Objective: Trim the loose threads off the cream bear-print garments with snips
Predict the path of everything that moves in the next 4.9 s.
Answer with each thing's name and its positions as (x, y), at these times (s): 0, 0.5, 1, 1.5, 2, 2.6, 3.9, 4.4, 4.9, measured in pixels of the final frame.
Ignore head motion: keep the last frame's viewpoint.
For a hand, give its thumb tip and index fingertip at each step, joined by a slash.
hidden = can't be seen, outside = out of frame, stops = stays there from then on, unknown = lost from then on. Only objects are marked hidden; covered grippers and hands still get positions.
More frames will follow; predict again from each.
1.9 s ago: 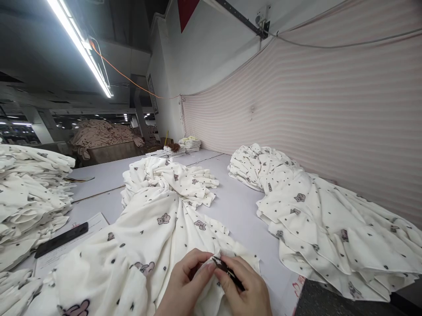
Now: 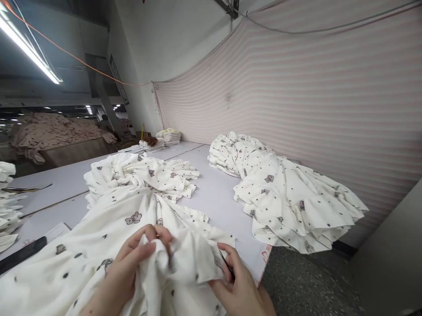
black thread snips: (228, 267) (215, 274) (192, 300) (198, 267) (192, 267) (195, 273) (232, 270) (226, 270) (201, 308)
cream bear-print garment: (137, 252) (113, 270) (107, 277) (107, 272) (106, 270) (106, 270) (121, 266) (123, 272) (110, 286)
left hand: (161, 241)/(154, 256) (155, 297)/(172, 294) (155, 296)/(171, 293) (168, 278)/(172, 284) (173, 267)/(178, 269) (174, 267)/(179, 264) (156, 234)/(162, 235) (199, 311)/(207, 303) (147, 253)/(147, 266)
right hand: (217, 277)/(218, 250) (209, 279)/(205, 267) (186, 304)/(178, 293) (192, 273)/(187, 272) (182, 262)/(179, 266) (177, 272)/(175, 273) (218, 267)/(218, 272) (216, 264)/(217, 281) outside/(191, 289)

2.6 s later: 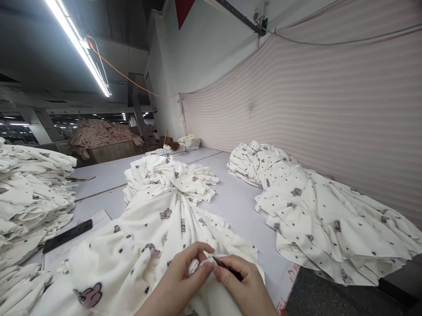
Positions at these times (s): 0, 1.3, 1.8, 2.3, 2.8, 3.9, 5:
black thread snips: (229, 269) (263, 276) (256, 275) (231, 306) (237, 310) (205, 313) (203, 298)
cream bear-print garment: (157, 250) (168, 249) (166, 256) (161, 264) (149, 268) (146, 271) (147, 264)
left hand: (210, 260)/(212, 258) (197, 227)/(200, 229) (231, 308)/(237, 302) (191, 241)/(190, 253) (185, 311)/(190, 309) (178, 289)/(184, 294) (185, 268)/(187, 279)
right hand: (214, 264)/(210, 266) (248, 270)/(247, 276) (246, 267)/(246, 284) (215, 314)/(221, 286) (222, 305)/(218, 300) (200, 315)/(196, 290) (196, 291)/(183, 272)

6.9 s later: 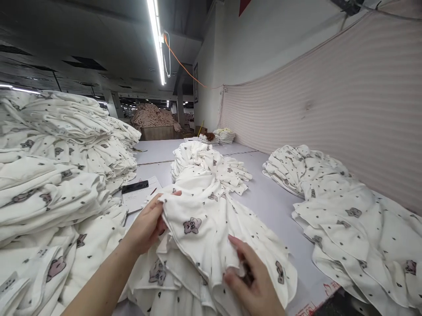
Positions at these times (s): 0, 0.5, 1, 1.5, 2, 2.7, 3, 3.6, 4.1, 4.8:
black thread snips: (245, 269) (253, 221) (241, 227) (281, 303) (284, 296) (288, 285) (275, 288) (277, 281) (277, 281) (299, 300)
cream bear-print garment: (206, 237) (208, 246) (214, 247) (212, 243) (225, 240) (218, 234) (219, 232) (219, 231) (221, 229) (221, 226)
left hand: (172, 197)/(180, 193) (212, 239)/(209, 197) (208, 209)/(211, 205) (206, 257)/(224, 265) (248, 267)/(250, 276) (254, 273)/(243, 280) (257, 268)/(261, 269) (264, 267)/(265, 269) (267, 266)/(269, 277) (270, 270)/(275, 275)
right hand: (230, 269)/(226, 242) (236, 219)/(234, 213) (236, 222)/(225, 209) (264, 293)/(262, 305) unknown

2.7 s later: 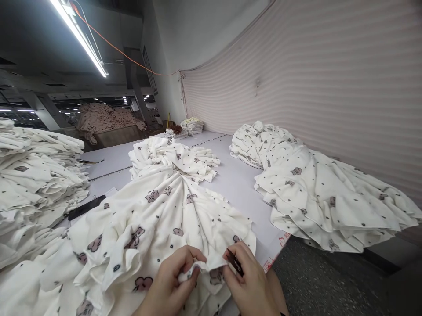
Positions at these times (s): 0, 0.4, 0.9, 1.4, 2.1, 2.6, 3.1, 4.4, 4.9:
black thread snips: (235, 262) (223, 270) (225, 263) (226, 262) (248, 270) (224, 250) (234, 255) (232, 265) (230, 266)
cream bear-print garment: (160, 239) (161, 236) (162, 234) (163, 232) (168, 227) (169, 226) (163, 228) stops
left hand: (199, 266)/(185, 279) (203, 259)/(209, 258) (211, 254)/(216, 254) (212, 253)/(217, 262) (220, 254)/(225, 256) (178, 217)/(174, 224) (199, 243)/(198, 246) (202, 252)/(204, 255) (197, 256)/(207, 261)
right hand: (226, 265)/(224, 264) (218, 273)/(212, 261) (217, 254)/(213, 253) (214, 260)/(208, 255) (238, 256)/(233, 253) (219, 249)/(217, 226) (223, 249)/(222, 250) (219, 259)/(214, 256) (218, 263)/(213, 261)

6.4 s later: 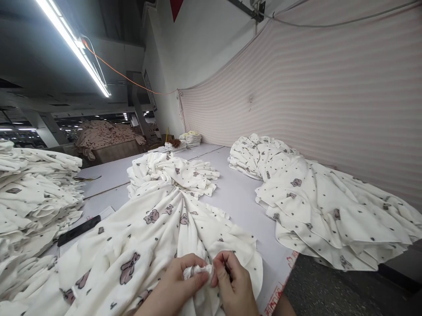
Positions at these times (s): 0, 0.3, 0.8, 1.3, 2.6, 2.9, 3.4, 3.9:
black thread snips: (229, 272) (226, 283) (229, 283) (240, 277) (245, 251) (231, 266) (245, 288) (237, 297)
cream bear-print garment: (160, 252) (159, 252) (158, 253) (159, 257) (153, 266) (155, 265) (160, 258) (160, 259)
left hand: (207, 269)/(204, 268) (202, 260)/(199, 259) (207, 268)/(210, 268) (199, 249)/(202, 252) unknown
right hand: (216, 258)/(215, 268) (214, 277)/(211, 272) (214, 274)/(209, 271) (230, 269)/(227, 277) (235, 246)/(230, 245) (220, 261)/(215, 257) (232, 288)/(232, 279) (226, 300)/(218, 293)

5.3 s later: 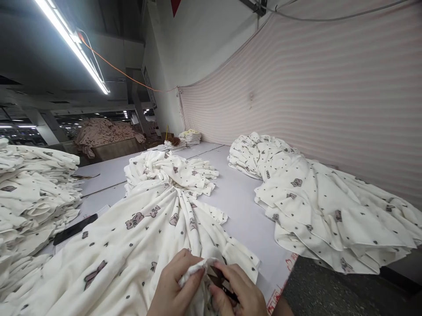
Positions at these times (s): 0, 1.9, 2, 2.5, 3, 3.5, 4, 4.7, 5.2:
black thread snips: (222, 284) (257, 280) (257, 281) (248, 301) (243, 282) (229, 288) (222, 288) (213, 276) (220, 271)
cream bear-print garment: (152, 255) (150, 255) (155, 255) (162, 254) (151, 257) (148, 260) (147, 261) (148, 255) (148, 254)
right hand: (214, 283)/(210, 264) (250, 272)/(250, 275) (247, 272)/(245, 276) (239, 291)/(237, 268) (230, 273)/(227, 275) (219, 291)/(212, 276) (215, 289)/(206, 280) (208, 275)/(202, 266) (205, 271)/(205, 261)

